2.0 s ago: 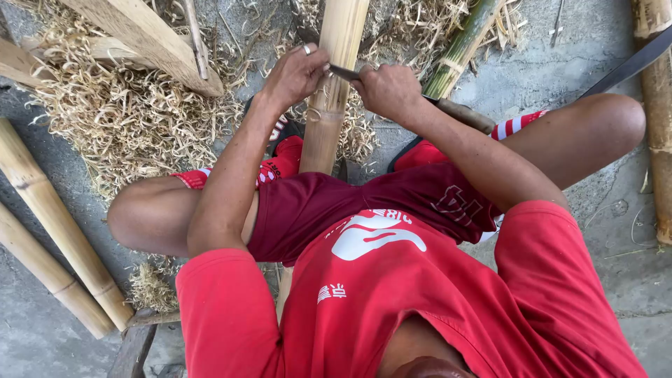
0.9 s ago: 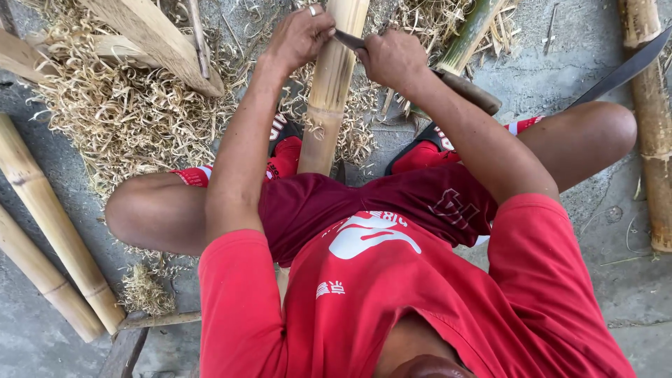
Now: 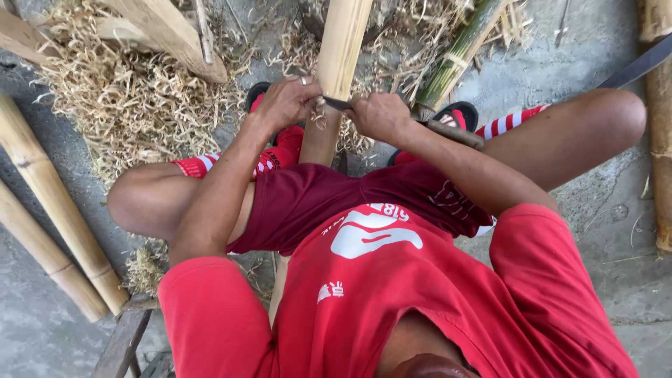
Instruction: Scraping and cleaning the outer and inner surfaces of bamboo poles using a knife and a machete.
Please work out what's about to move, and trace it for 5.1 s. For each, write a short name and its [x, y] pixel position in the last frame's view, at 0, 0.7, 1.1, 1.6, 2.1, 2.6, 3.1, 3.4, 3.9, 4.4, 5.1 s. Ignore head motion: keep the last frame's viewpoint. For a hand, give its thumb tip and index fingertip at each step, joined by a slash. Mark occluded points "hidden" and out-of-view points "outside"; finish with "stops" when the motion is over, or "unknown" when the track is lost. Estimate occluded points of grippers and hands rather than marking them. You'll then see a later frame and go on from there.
wooden-handled knife: [404, 120] [404, 82] [400, 107] [420, 50] outside outside outside outside outside [426, 50] [404, 106]
long pale scraped bamboo pole: [324, 121] [324, 121] [324, 121] [318, 111] [324, 79] [317, 97] stops
left hand: [315, 97]/[320, 96] [326, 42]/[325, 40] [318, 82]/[313, 79] [326, 81]/[310, 49] outside outside outside outside outside [344, 13]/[339, 14] [325, 85]/[322, 80]
right hand: [345, 112]/[365, 114] [378, 73]/[394, 82] [368, 101]/[386, 104] [410, 38]/[407, 46] outside outside outside outside outside [383, 42]/[377, 22] [362, 103]/[351, 83]

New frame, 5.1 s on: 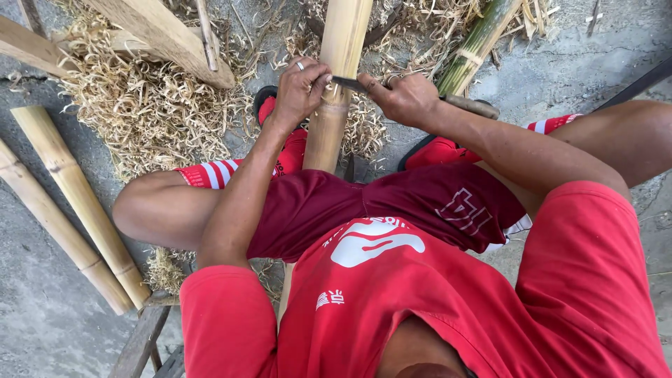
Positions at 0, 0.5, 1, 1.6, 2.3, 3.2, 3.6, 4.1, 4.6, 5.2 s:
wooden-handled knife: [415, 96] [438, 2] outside outside outside [417, 82] outside outside outside [438, 25]
left hand: [329, 78]/[326, 73] outside outside outside outside [331, 70]/[332, 65] outside outside outside outside
right hand: [370, 94]/[356, 75] [383, 3]/outside outside outside outside [379, 87]/[359, 73] outside unknown

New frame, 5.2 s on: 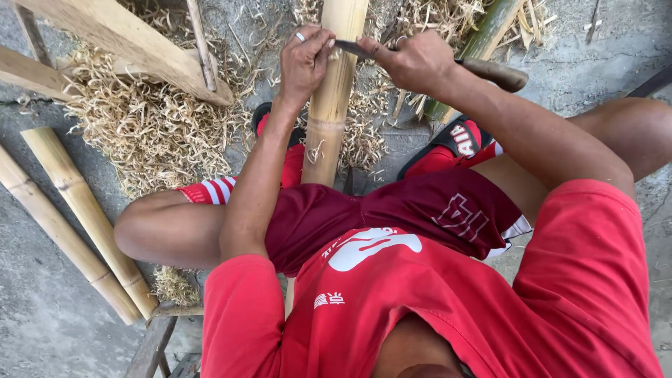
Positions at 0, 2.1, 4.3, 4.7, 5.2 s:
wooden-handled knife: [430, 61] hidden outside outside [411, 35]

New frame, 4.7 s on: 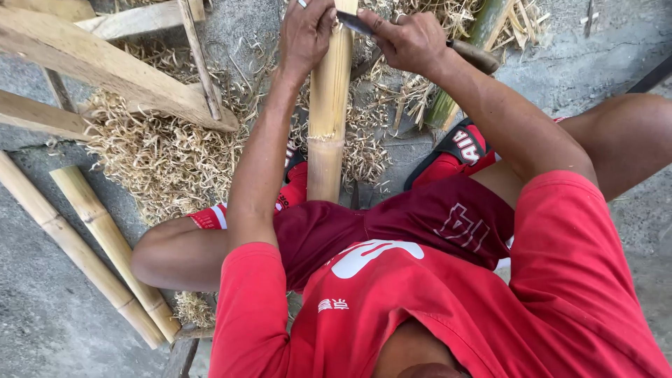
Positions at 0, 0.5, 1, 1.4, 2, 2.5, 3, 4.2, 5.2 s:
wooden-handled knife: [418, 40] [408, 75] [394, 110] outside outside [420, 0] [408, 67] [412, 71] [411, 61]
left hand: [336, 11]/[334, 15] [329, 58]/[326, 61] [320, 105]/[316, 104] outside outside outside [320, 65]/[315, 71] [321, 58]/[316, 64] [321, 39]/[314, 46]
right hand: [376, 37]/[360, 12] [367, 81]/[352, 57] [363, 115]/[362, 106] outside outside [361, 5]/[379, 5] [357, 76]/[377, 76] [354, 69]/[376, 68] [356, 55]/[376, 58]

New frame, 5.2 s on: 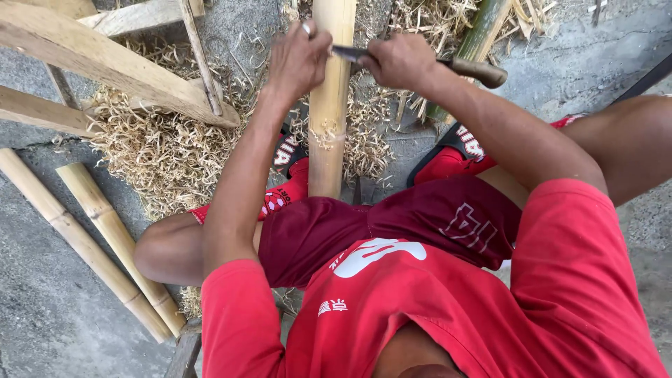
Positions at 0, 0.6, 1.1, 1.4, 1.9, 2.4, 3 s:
wooden-handled knife: [418, 62] [417, 40] outside [415, 24] [419, 65] [410, 124] [407, 108]
left hand: [326, 43]/[319, 50] [321, 28]/[317, 36] outside [326, 3]/[329, 4] [337, 54]/[335, 53] [330, 136]/[329, 132] [285, 67]/[286, 65]
right hand: [362, 57]/[382, 60] [361, 40]/[379, 40] outside [362, 20]/[381, 20] [367, 68]/[386, 65] [360, 135]/[377, 131] [361, 112]/[379, 112]

